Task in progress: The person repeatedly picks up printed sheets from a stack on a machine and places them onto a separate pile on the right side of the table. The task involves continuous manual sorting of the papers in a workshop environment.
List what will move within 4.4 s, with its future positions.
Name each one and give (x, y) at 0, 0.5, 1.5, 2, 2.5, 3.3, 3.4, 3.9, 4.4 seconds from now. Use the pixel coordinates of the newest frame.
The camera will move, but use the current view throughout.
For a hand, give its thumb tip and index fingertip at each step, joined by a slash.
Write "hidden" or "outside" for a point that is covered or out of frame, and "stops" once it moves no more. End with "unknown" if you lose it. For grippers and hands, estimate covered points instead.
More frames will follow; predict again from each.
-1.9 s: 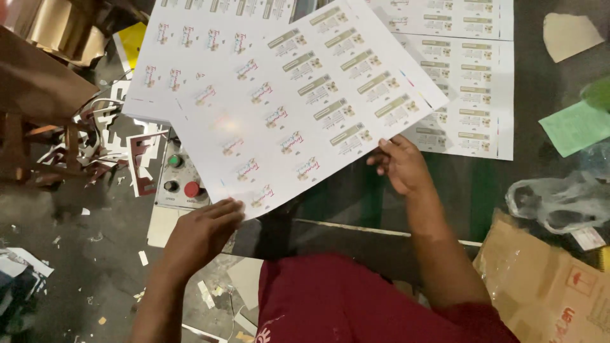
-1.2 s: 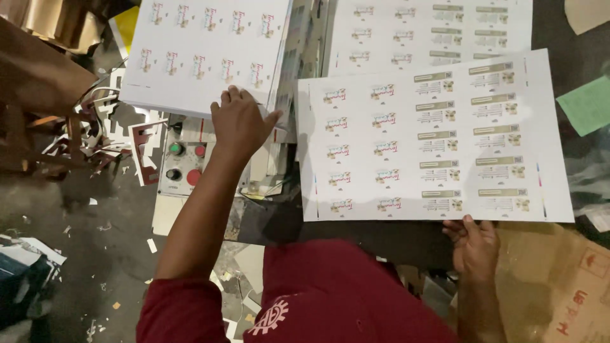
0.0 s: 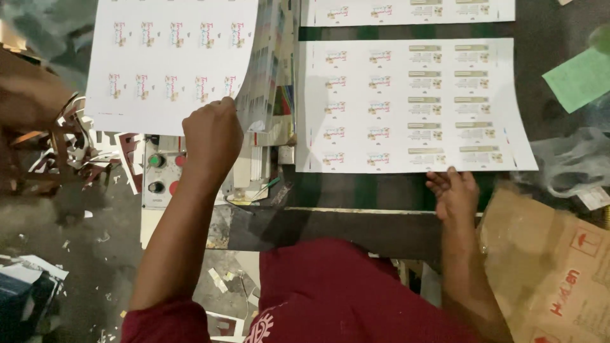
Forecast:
white printed label sheet: (410, 107) outside stops
white printed label sheet: (173, 48) (187, 12) (404, 104) (423, 131) (409, 83) outside stops
white printed label sheet: hidden hidden hidden hidden hidden hidden hidden (311, 78) (336, 99)
white printed label sheet: hidden hidden (173, 36) (173, 36) (166, 35) (219, 32) (250, 48) (268, 61) (272, 40)
left hand: (225, 118)/(228, 118) (218, 121)/(222, 120) (233, 143)/(227, 128) (255, 110)/(222, 102) (248, 110)/(215, 95) (245, 160)/(246, 150) (244, 186)/(249, 170) (235, 189)/(228, 185) (185, 166)/(187, 155)
right hand: (453, 168)/(450, 164) (445, 143)/(439, 139) (445, 175)/(441, 169) (456, 193)/(455, 186) (448, 153)/(440, 151) (334, 105)/(322, 99) (339, 82)/(326, 72) (357, 84)/(356, 85) (399, 89)/(392, 95)

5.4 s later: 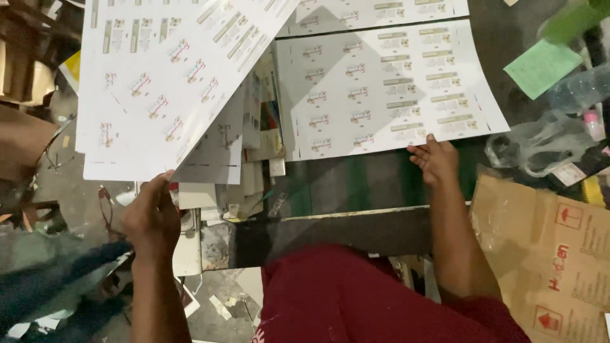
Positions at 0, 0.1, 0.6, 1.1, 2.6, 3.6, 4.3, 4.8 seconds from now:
white printed label sheet: (383, 91) (382, 88) (365, 6) (365, 6) (365, 6) hidden hidden hidden
white printed label sheet: (186, 62) (192, 63) (289, 106) (362, 121) (377, 4) stops
white printed label sheet: (119, 57) (119, 57) (119, 57) (119, 57) (156, 57) (343, 120) (369, 151) (379, 123)
left hand: (165, 182)/(167, 175) (167, 184)/(169, 179) (214, 212)/(218, 204) (227, 173)/(221, 162) (205, 132)/(205, 133) (137, 210)/(125, 208) (157, 202)/(145, 205) (145, 197)/(120, 205)
right hand: (430, 136)/(425, 135) (430, 132)/(423, 135) (380, 143)/(369, 125) (431, 161)/(429, 156) (439, 156)/(434, 154) (423, 157)/(419, 148) (446, 190)/(444, 180) (441, 167)/(439, 159)

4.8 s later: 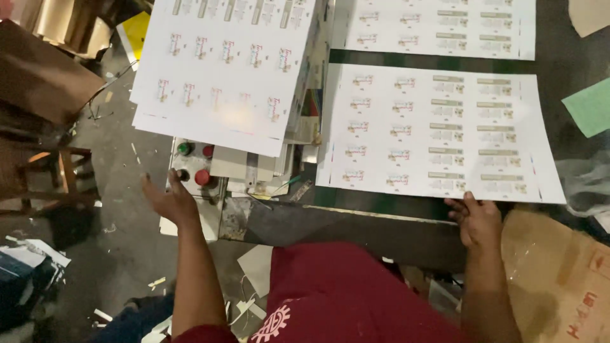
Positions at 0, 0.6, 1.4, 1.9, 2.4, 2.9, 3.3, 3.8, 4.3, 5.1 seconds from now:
white printed label sheet: (434, 133) outside outside outside outside outside outside outside hidden hidden
white printed label sheet: (227, 52) (227, 52) (293, 88) (400, 113) (440, 129) (428, 78) outside stops
white printed label sheet: hidden hidden (206, 32) (206, 32) (206, 32) (223, 24) (206, 42) (145, 87) (361, 114) (427, 102)
white printed label sheet: hidden hidden hidden hidden hidden hidden hidden (51, 60) (51, 60) (215, 38)
left hand: (177, 169)/(152, 173) (291, 135)/(257, 117) (276, 205)/(278, 189) (250, 165)/(244, 154) (287, 141)/(236, 118) (252, 136)/(252, 141) (266, 127)/(256, 137) (256, 187)/(257, 168) (275, 204)/(267, 182) (245, 147)/(247, 151)
right hand: (467, 194)/(467, 186) (465, 165)/(458, 161) (384, 117)/(369, 110) (454, 157)/(453, 147) (477, 183)/(481, 176) (466, 134)/(456, 135) (305, 240)/(284, 226) (354, 134)/(343, 123) (437, 146)/(437, 137) (458, 153)/(459, 146)

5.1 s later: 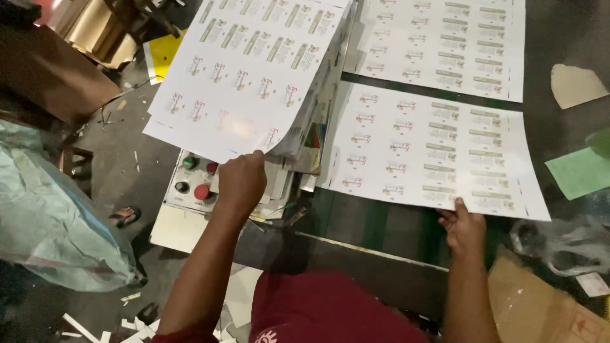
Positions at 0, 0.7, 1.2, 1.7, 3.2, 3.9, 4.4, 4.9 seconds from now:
white printed label sheet: (429, 148) (360, 152) (360, 152) (360, 152) (360, 152) hidden hidden hidden
white printed label sheet: (248, 67) (263, 95) (355, 140) (445, 193) (414, 41) stops
white printed label sheet: hidden (187, 68) (187, 68) (187, 68) (172, 147) (344, 174) (372, 176) (396, 177)
white printed label sheet: hidden hidden hidden hidden hidden (166, 90) (166, 90) (193, 84)
left hand: (255, 164)/(256, 168) (272, 209)/(276, 193) (248, 254)/(235, 222) (287, 158)/(252, 129) (276, 196)/(275, 190) (123, 173)/(54, 164) (288, 153)/(254, 131) (288, 159)/(272, 147)
right hand: (457, 200)/(459, 194) (371, 191)/(364, 185) (404, 189)/(405, 178) (480, 255)/(488, 243) (371, 184)/(362, 177) (424, 200)/(424, 187) unknown

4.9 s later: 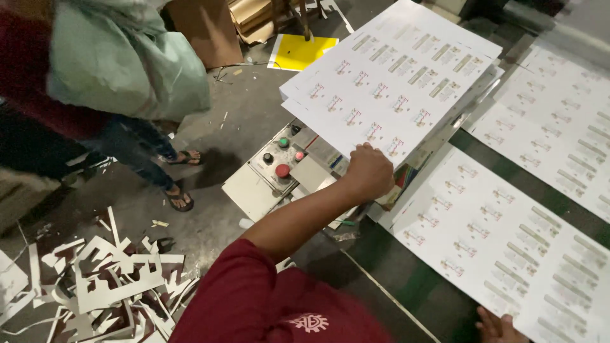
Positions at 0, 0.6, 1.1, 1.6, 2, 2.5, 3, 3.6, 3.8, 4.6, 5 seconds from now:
white printed label sheet: (500, 243) (561, 204) (607, 164) (607, 164) (607, 164) (607, 164) (607, 164) (607, 164) hidden hidden hidden
white printed label sheet: (391, 81) (439, 86) (496, 99) (472, 194) (514, 264) (530, 246) (564, 214) outside stops
white printed label sheet: hidden hidden hidden (397, 75) (397, 75) (407, 95) (439, 96) (477, 141) (521, 183) (535, 265) (601, 218)
left hand: (387, 179)/(376, 163) (366, 171)/(362, 166) (360, 211)/(363, 206) (331, 217)/(335, 191) (380, 172)/(364, 136) (364, 168)/(359, 167) (360, 175)/(348, 171) (341, 218)/(354, 212) (314, 226)/(330, 219) (392, 153)/(384, 144) (377, 148)/(375, 150)
right hand: (518, 317)/(519, 306) (520, 269)/(515, 263) (469, 245)/(462, 237) (476, 256)/(480, 246) (516, 330)/(525, 321) (511, 304)/(516, 299) (517, 274)/(514, 270) (460, 234)/(451, 224) (470, 225)/(462, 219) outside (515, 291)/(517, 285)

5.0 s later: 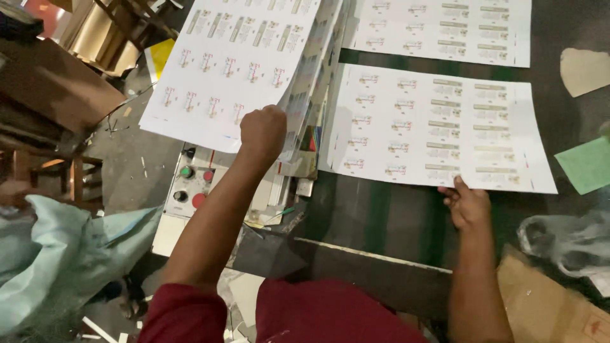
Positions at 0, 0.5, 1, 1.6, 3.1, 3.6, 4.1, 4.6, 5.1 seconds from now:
white printed label sheet: (434, 129) (414, 84) (414, 84) (414, 84) (414, 84) hidden hidden hidden hidden
white printed label sheet: (234, 57) (210, 47) (302, 136) (428, 159) (462, 51) stops
white printed label sheet: hidden hidden (220, 53) (220, 53) (296, 98) (386, 144) (445, 150) (463, 116) (463, 116)
white printed label sheet: hidden hidden hidden hidden (213, 51) (213, 51) (242, 73) (256, 71) (308, 113)
left hand: (273, 124)/(273, 126) (243, 141)/(244, 140) (267, 217)/(273, 202) (279, 146)/(254, 125) (266, 211)/(273, 203) (273, 163)/(264, 150) (269, 145)/(259, 133) (258, 144)/(255, 146) (269, 216)/(279, 205)
right hand: (457, 178)/(457, 171) (435, 161)/(427, 165) (389, 165)/(380, 157) (465, 212)/(464, 204) (367, 143)/(355, 138) (444, 191)/(441, 184) (461, 205)/(459, 200) (449, 196)/(442, 195) (377, 162)/(366, 155)

